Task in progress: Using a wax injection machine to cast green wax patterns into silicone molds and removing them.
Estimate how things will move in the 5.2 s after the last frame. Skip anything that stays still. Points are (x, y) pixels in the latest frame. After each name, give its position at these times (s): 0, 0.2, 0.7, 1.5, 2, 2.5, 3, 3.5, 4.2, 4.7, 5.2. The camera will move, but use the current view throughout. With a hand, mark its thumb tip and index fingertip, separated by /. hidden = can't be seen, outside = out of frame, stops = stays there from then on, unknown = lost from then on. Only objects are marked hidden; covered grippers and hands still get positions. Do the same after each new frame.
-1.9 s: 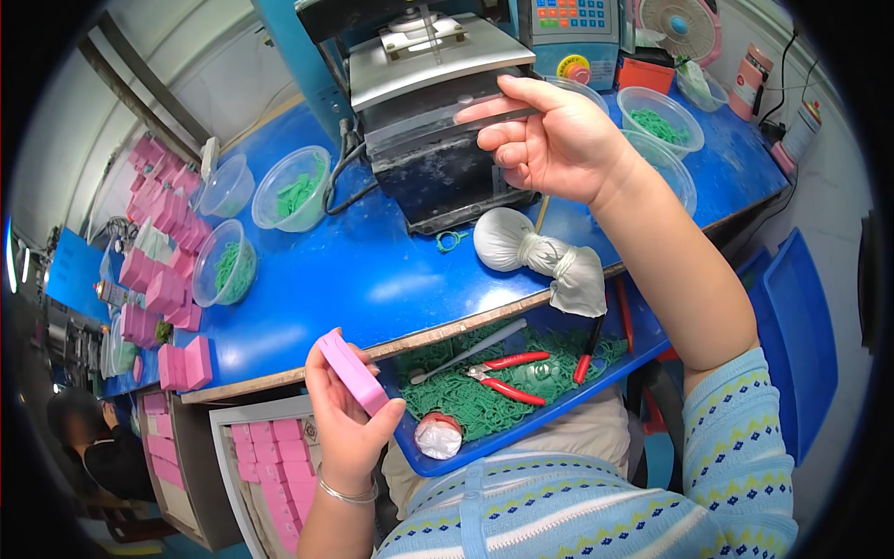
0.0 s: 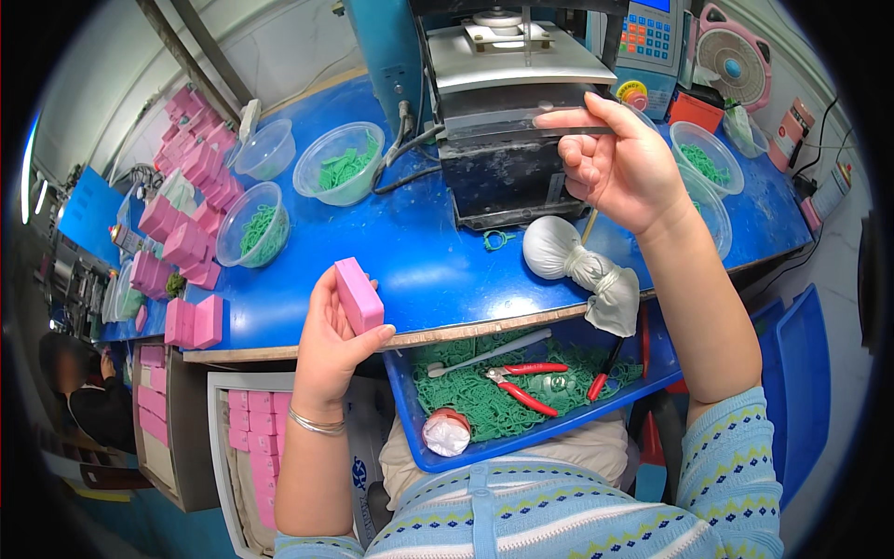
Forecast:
pink silicone mold: (359, 296) (359, 294) (352, 288) (355, 289) (356, 289) (356, 290) (355, 291) (356, 291) (432, 332) (356, 272) (475, 383)
pink silicone mold: hidden hidden hidden hidden hidden hidden hidden hidden (489, 291) (415, 284) (347, 276)
clear acrylic plate: (524, 123) (523, 120) (522, 117) (523, 118) (524, 118) (523, 118) (526, 124) (528, 123) (505, 356) (471, 366) (496, 389)
right hand: (592, 97)/(542, 119) (592, 95)/(542, 116) (593, 93)/(542, 112) (593, 94)/(544, 114) (593, 95)/(545, 112) (593, 94)/(545, 111) (601, 104)/(550, 123) (602, 103)/(549, 124) (575, 402)/(525, 354) (535, 419)/(495, 386) (525, 442)/(492, 424)

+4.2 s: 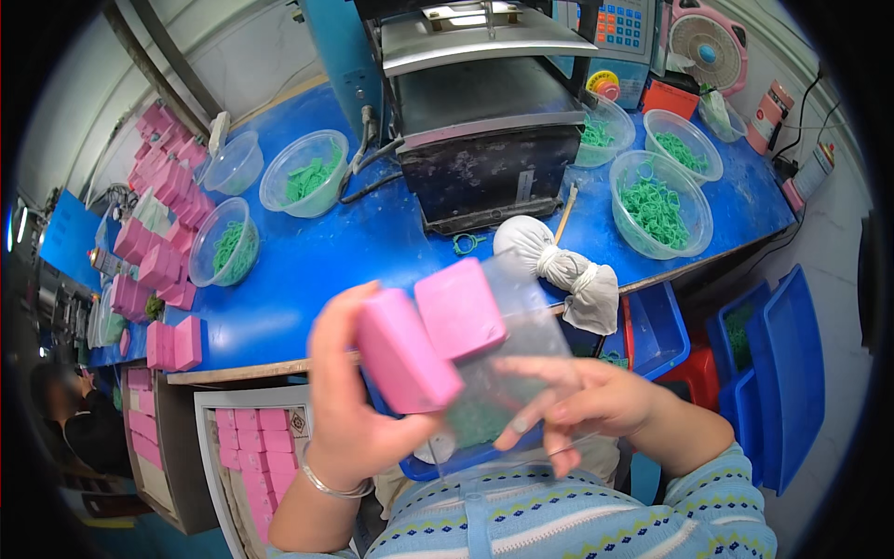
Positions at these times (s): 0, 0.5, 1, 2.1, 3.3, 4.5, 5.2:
pink silicone mold: (405, 352) (328, 291) (453, 400) (500, 84) hidden hidden hidden
pink silicone mold: (460, 307) (385, 305) (316, 301) (368, 338) (300, 423) stops
clear acrylic plate: (482, 370) (450, 379) (478, 400) (522, 170) (510, 99) (492, 117) (492, 117)
left hand: (437, 391)/(374, 295) (363, 322)/(311, 266) (449, 416)/(462, 413) (379, 368)/(340, 320) (314, 435)/(298, 429) (304, 447)/(298, 427) (363, 452)/(341, 415)
right hand: (556, 412)/(503, 365) (519, 429)/(476, 397) (511, 451)/(477, 434) (641, 165)/(551, 153) (617, 109)/(580, 118) (583, 277)/(574, 306) (450, 464)/(441, 429)

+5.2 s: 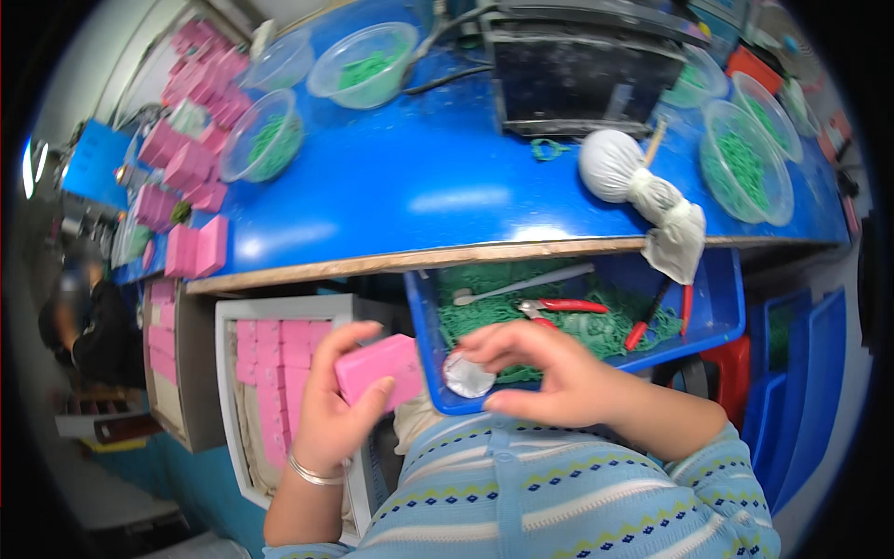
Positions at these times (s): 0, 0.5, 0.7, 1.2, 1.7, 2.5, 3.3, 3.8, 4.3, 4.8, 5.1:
pink silicone mold: (380, 372) (527, 347) (516, 338) (506, 339) (503, 324) (484, 354) (488, 215) (501, 214) stops
green lattice wax pattern: hidden hidden hidden (500, 344) (477, 320) (464, 340) (436, 322) (453, 314) (415, 334) (434, 333) (437, 339)
red-handled cutters: (553, 312) (553, 312) (553, 312) (553, 312) (553, 312) (553, 312) (553, 312) (553, 312) (550, 309) (538, 313) (526, 340)
left hand: (387, 381)/(367, 336) (424, 376)/(472, 291) (468, 360)/(470, 290) (476, 355)/(459, 295) (441, 334)/(435, 317) (456, 356)/(446, 354) (423, 352)/(430, 343) (474, 345)/(466, 323) (447, 341)/(435, 323) (455, 328)/(445, 317) (456, 330)/(448, 320)
right hand: (486, 406)/(482, 362) (530, 333)/(508, 342) (540, 315)/(503, 318) (538, 318)/(518, 318) (559, 311)/(522, 310) (482, 411)/(504, 363) (487, 275)/(509, 222) (489, 362)/(498, 362) (532, 350)/(545, 331) (538, 335)/(558, 331) (530, 358)/(534, 361)

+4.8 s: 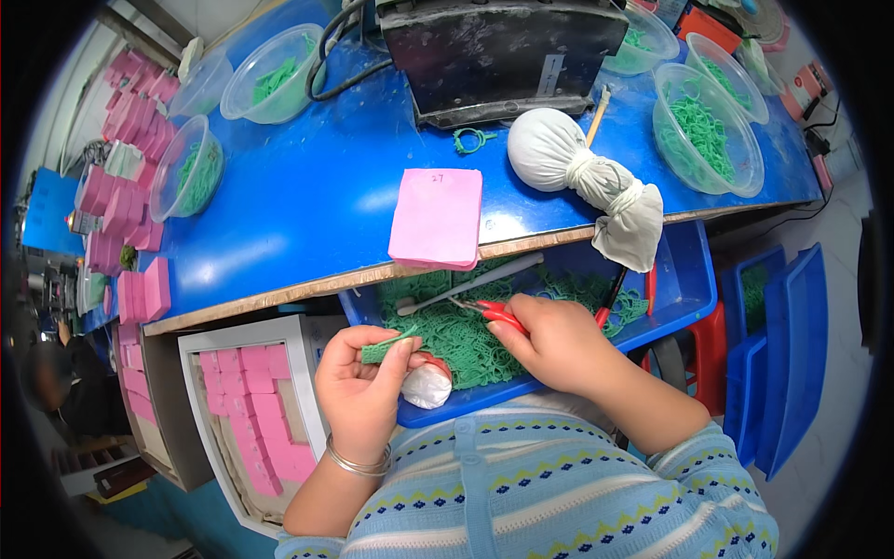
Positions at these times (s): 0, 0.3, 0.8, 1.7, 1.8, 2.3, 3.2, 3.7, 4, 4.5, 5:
pink silicone mold: (436, 218) (436, 218) (436, 218) (436, 218) (436, 218) (436, 218) (435, 216) (466, 350) (478, 345) (471, 366) (461, 365)
green lattice wax pattern: (381, 351) (386, 356) (402, 367) (446, 382) (447, 381) (454, 369) hidden hidden hidden hidden hidden
red-handled cutters: (494, 313) (480, 348) (479, 361) (522, 355) stops
left hand: (403, 343)/(392, 332) (405, 344)/(395, 335) (421, 355)/(410, 349) (476, 405)/(442, 313) (476, 406)/(443, 316) (461, 398)/(459, 349) (246, 142)/(239, 108) (456, 385)/(440, 321) (485, 393)/(462, 319) (477, 384)/(458, 317) (469, 369)/(413, 310)
right hand: (496, 336)/(519, 328) (486, 367)/(493, 367) (477, 379)/(491, 382) (469, 377)/(468, 367) (471, 375)/(471, 367) (482, 361)/(482, 358) (448, 266)/(417, 218) (460, 391)/(461, 328) (493, 334)/(488, 322) (487, 356)/(471, 342) (465, 383)/(468, 252)

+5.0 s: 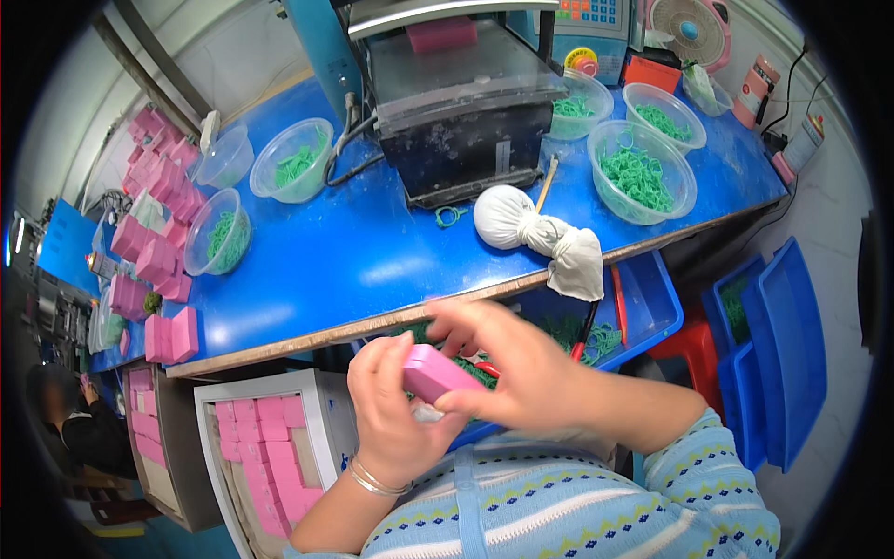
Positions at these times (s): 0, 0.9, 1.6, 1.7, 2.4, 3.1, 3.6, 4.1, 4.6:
pink silicone mold: (441, 35) (438, 265) (329, 271) stops
pink silicone mold: (444, 379) (399, 326) (426, 341) (430, 364) (488, 129) (483, 67) (469, 56) (469, 61) (453, 51)
clear acrylic plate: (464, 77) (468, 331) (447, 365) (459, 373) (484, 247) (509, 177) (508, 159) (495, 154) (478, 138)
left hand: (456, 394)/(407, 341) (450, 379)/(345, 263) (440, 376)/(418, 327) (438, 387)/(440, 378) unknown
right hand: (447, 391)/(443, 297) (540, 383)/(483, 331) (502, 426)/(457, 390) (499, 429)/(470, 425) (644, 327)/(539, 257) (660, 174)/(564, 149) (644, 117)/(547, 115) (615, 125)/(529, 120) (599, 102)/(517, 102)

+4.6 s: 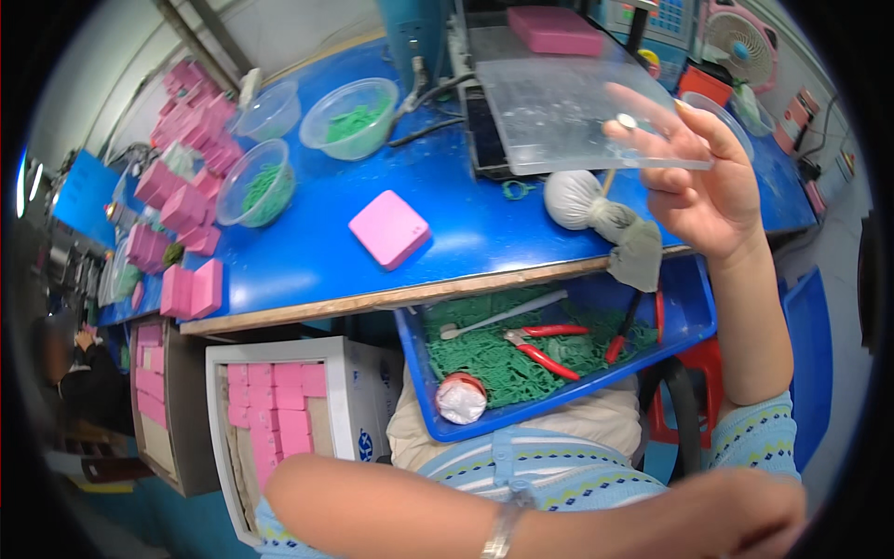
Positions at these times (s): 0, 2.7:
clear acrylic plate: (580, 115) (586, 85)
right hand: (687, 105)/(610, 91) (668, 555)/(677, 558)

